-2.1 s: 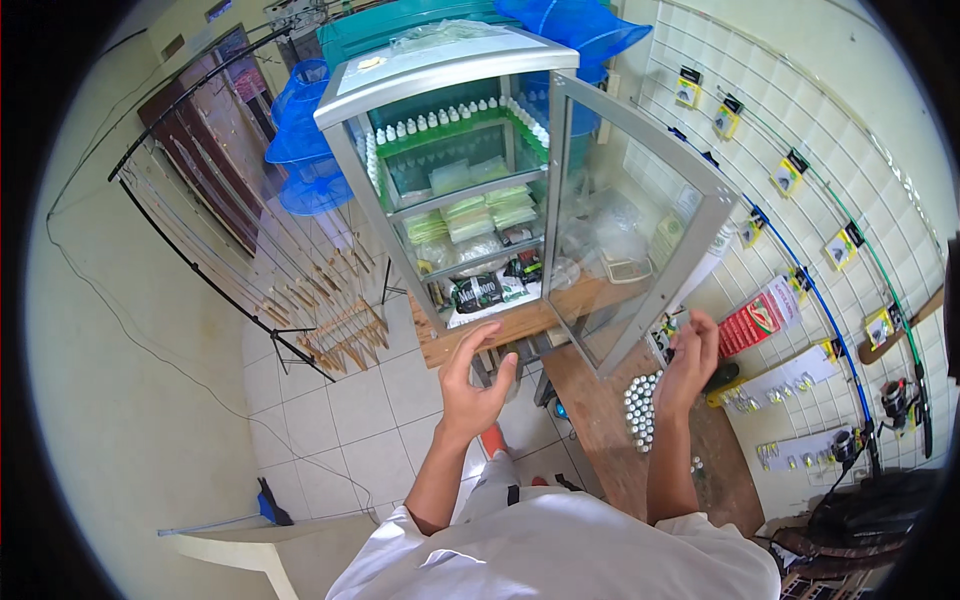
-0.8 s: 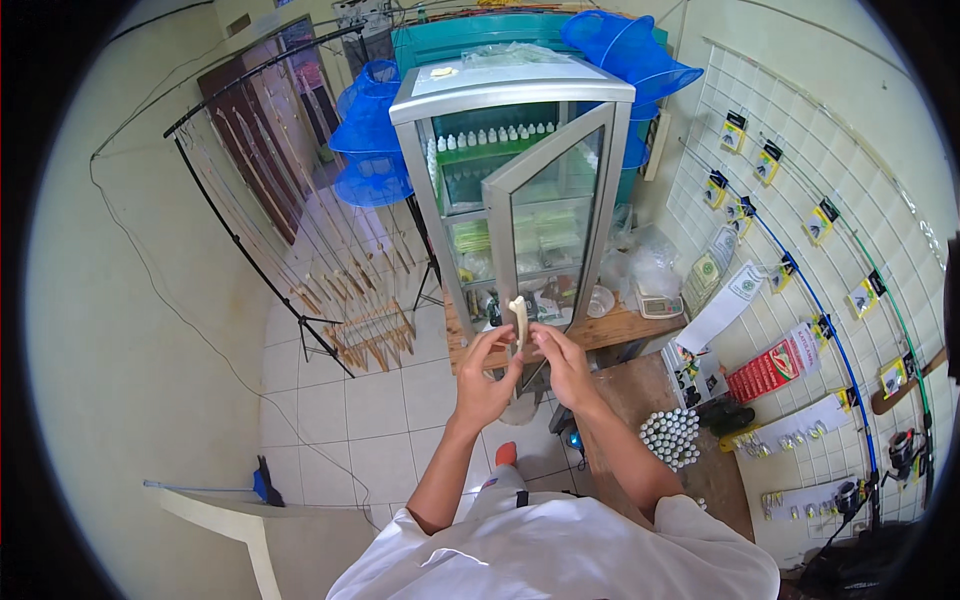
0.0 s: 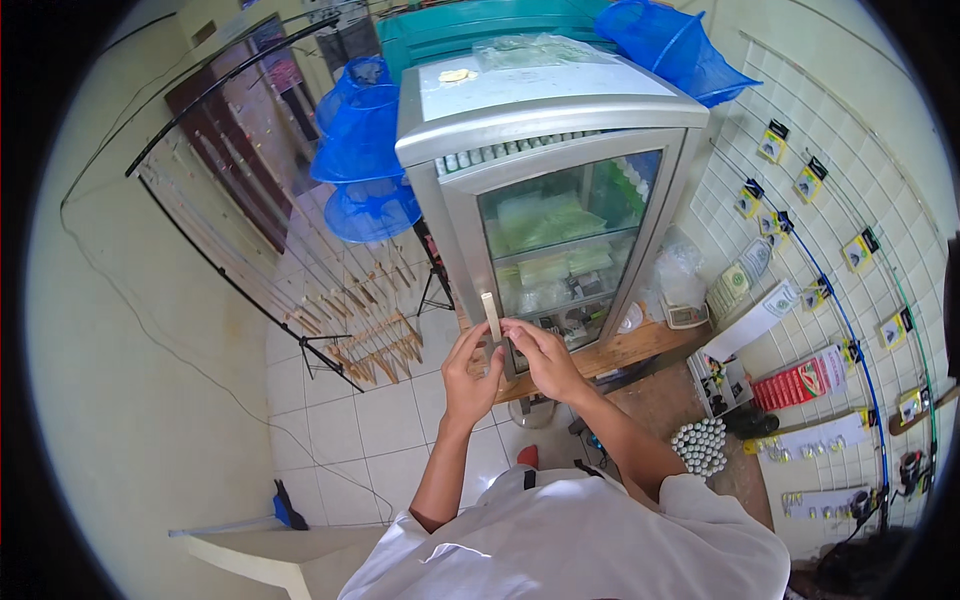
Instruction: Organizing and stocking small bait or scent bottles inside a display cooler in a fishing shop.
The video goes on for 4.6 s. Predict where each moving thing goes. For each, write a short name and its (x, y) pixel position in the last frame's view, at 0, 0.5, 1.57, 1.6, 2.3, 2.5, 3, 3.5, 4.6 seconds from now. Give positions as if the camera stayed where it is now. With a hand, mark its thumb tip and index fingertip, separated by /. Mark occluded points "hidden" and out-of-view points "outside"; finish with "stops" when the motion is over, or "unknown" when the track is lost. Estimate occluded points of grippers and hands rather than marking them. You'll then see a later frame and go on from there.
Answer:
aluminium-framed glass cabinet door: (561, 247) (535, 257) stops
small green bottle with white cap: hidden hidden hidden hidden hidden hidden (722, 504) (717, 492) (522, 440)
left hand: (500, 350)/(489, 323) (488, 375)/(475, 370) (707, 499)/(714, 489) (706, 501)/(713, 492) (690, 503)/(691, 502) (689, 503)/(690, 501) (721, 503)/(725, 495) (714, 502)/(718, 489) (530, 450)/(527, 433)
right hand: (516, 329)/(504, 321) (554, 362)/(545, 343) (715, 528)/(703, 521) (717, 531)/(706, 524) (717, 546)/(709, 538) (717, 544)/(710, 538) (716, 521)/(730, 510) (710, 500)/(718, 492) (561, 369)/(557, 345)

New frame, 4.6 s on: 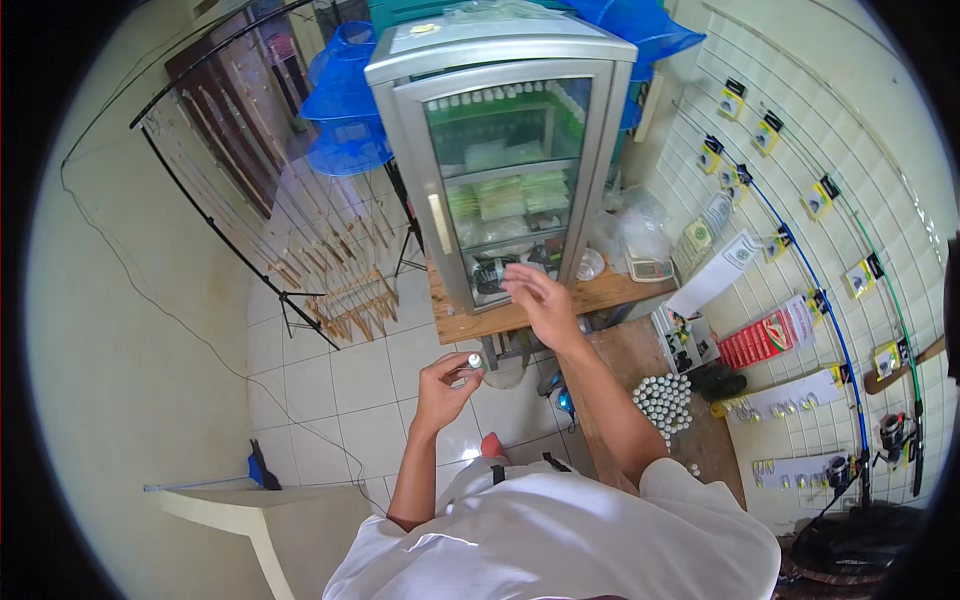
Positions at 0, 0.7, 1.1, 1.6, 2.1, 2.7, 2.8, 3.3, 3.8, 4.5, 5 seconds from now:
aluminium-framed glass cabinet door: (507, 187) (521, 189) (543, 210) (630, 223) (646, 232) (657, 205) stops
small green bottle with white cap: (474, 363) (433, 354) (439, 357) (459, 369) (486, 394) (515, 378) (514, 360) (519, 197) hidden hidden hidden
left hand: (481, 374)/(480, 357) (437, 367)/(437, 350) (444, 367)/(442, 351) (464, 381)/(461, 363) (491, 404)/(487, 389) (516, 386)/(509, 369) (514, 371)/(505, 354) (435, 258)/(420, 236) (419, 207)/(400, 181) (423, 210)/(408, 187) (420, 207)/(407, 185)
right hand: (511, 289)/(509, 268) (450, 245)/(456, 224) (501, 302)/(503, 281) (639, 323)/(636, 312) (666, 318)/(673, 297) (523, 392)/(522, 367) (519, 373)/(518, 350) (517, 204)/(520, 193) (525, 102)/(540, 89) (534, 105)/(541, 88) (534, 103)/(539, 87)

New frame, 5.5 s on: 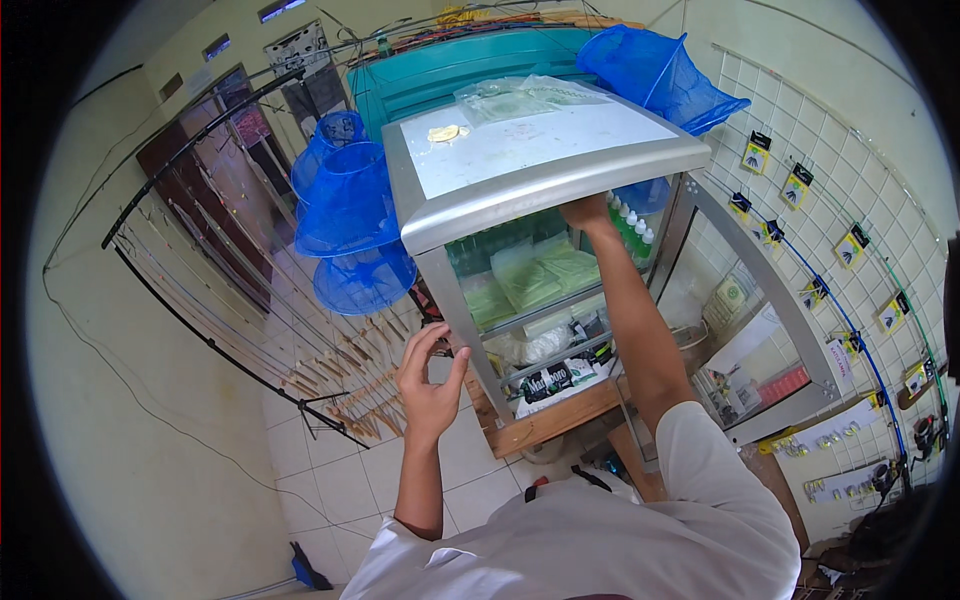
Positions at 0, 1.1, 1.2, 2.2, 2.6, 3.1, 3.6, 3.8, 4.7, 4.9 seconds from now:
aluminium-framed glass cabinet door: (738, 322) (738, 322) (738, 322) (687, 338) (667, 336) (595, 327) (558, 304) (556, 296) (560, 315) (560, 315)
left hand: (463, 352)/(446, 327) (500, 400)/(470, 373) (512, 408)/(482, 379) (689, 503)/(678, 451) (662, 498)/(655, 455) (546, 465)/(540, 441) (512, 429)/(503, 396) (511, 428)/(503, 395) (610, 491)/(617, 468) (652, 493)/(661, 471)
right hand: (561, 192)/(557, 171) (559, 286)/(559, 275) (560, 303)/(562, 291) (701, 440)/(711, 408) (672, 453)/(676, 422) (579, 446)/(573, 419) (515, 408)/(512, 373) (516, 405)/(513, 373) (665, 469)/(659, 458) (680, 490)/(676, 480)

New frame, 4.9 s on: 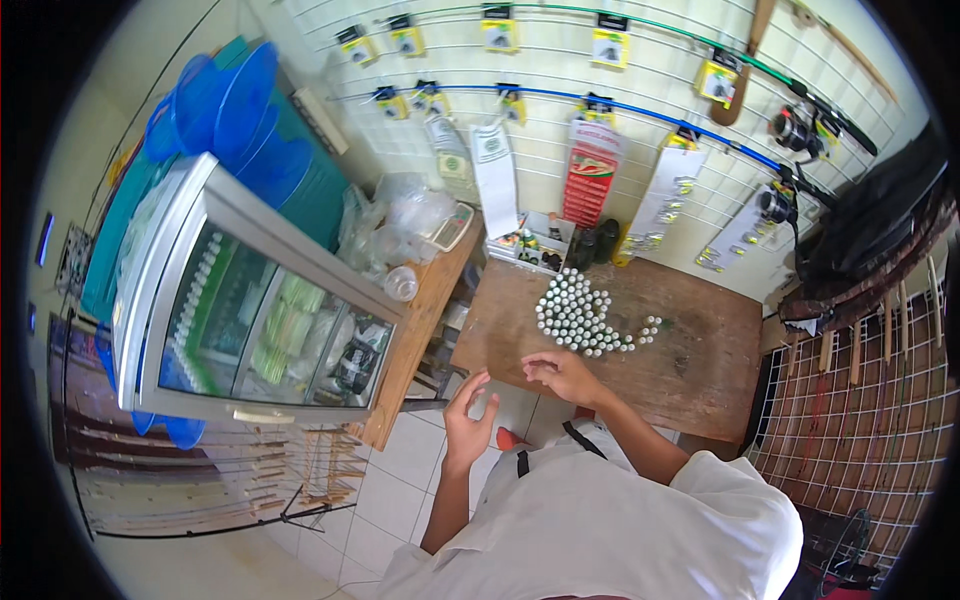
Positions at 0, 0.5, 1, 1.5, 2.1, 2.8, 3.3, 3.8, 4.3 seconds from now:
small green bottle with white cap: hidden hidden hidden hidden hidden (535, 369) (416, 441) (368, 493) (357, 489)
left hand: (494, 396)/(485, 372) (601, 343)/(601, 322) (614, 346)/(620, 336) (618, 351)/(621, 348) (621, 345)/(623, 341) (536, 375)/(529, 363) (427, 445)/(418, 436) (376, 494)/(363, 486) (368, 491)/(355, 483)
right hand: (529, 372)/(523, 363) (619, 363)/(611, 357) (663, 332)/(659, 324) (674, 318)/(669, 310) (679, 321)/(676, 311) (548, 376)/(539, 365) (426, 412)/(411, 401) (309, 409)/(295, 388) (338, 417)/(327, 403)

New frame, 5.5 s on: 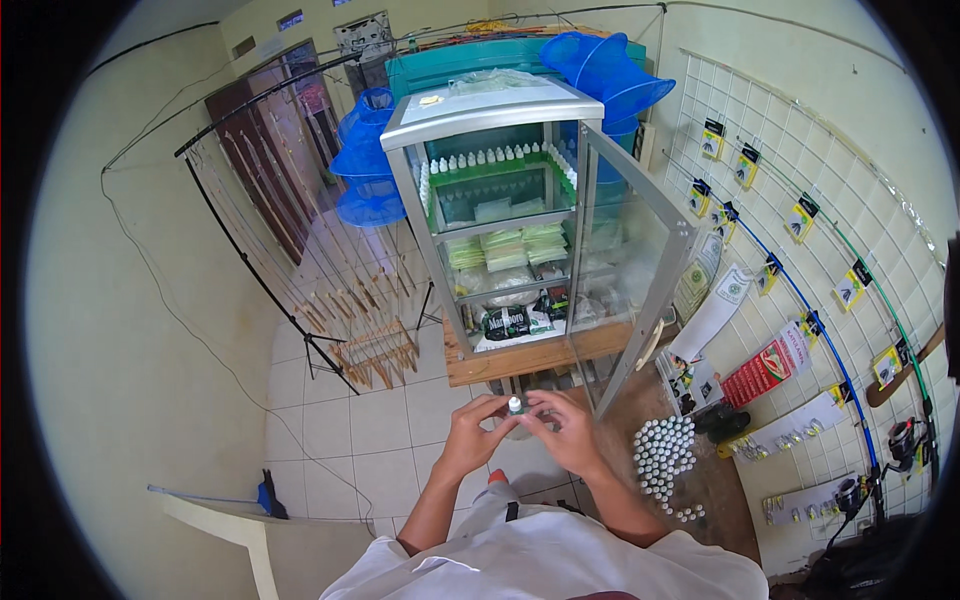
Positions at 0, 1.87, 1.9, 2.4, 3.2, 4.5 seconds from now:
aluminium-framed glass cabinet door: (627, 270) (627, 270) (627, 270) (627, 270) (627, 270) (575, 260)
left hand: (515, 419)/(514, 399) (442, 265)/(426, 245) (443, 265)/(427, 245) (443, 268)/(428, 246) (471, 311)/(466, 289) (547, 390)/(547, 365)

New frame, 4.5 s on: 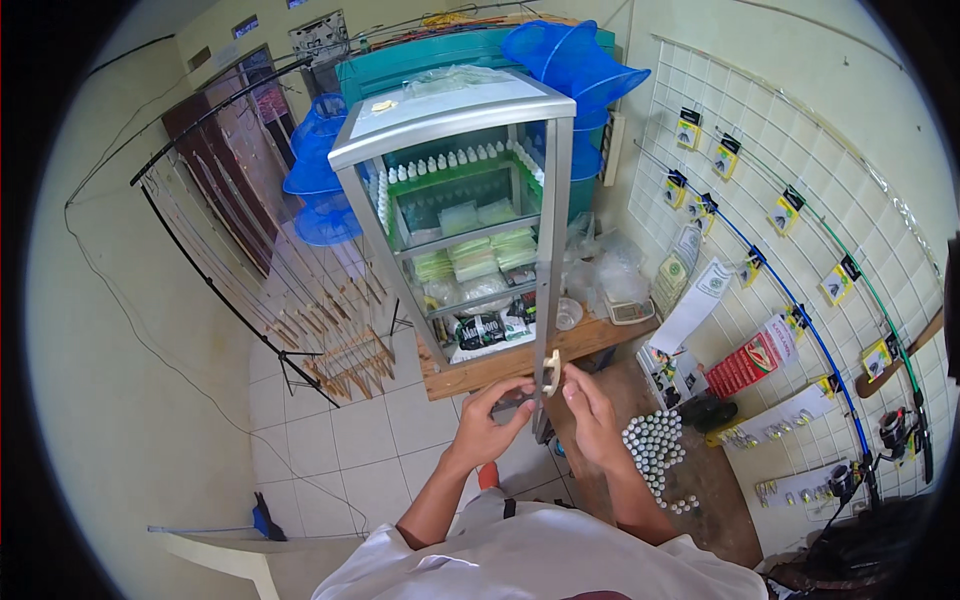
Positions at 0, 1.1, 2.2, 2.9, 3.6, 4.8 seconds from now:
aluminium-framed glass cabinet door: (550, 270) (475, 241) (471, 254) stops
left hand: (531, 407)/(528, 382) (432, 360)/(424, 333) (599, 459)/(613, 436) (646, 500)/(653, 485) (643, 487)/(650, 476) (596, 499)/(600, 487)
right hand: (568, 388)/(565, 368) (445, 349)/(449, 330) (631, 484)/(633, 473) (665, 506)/(669, 500) (645, 480)/(649, 477) (607, 492)/(610, 482)

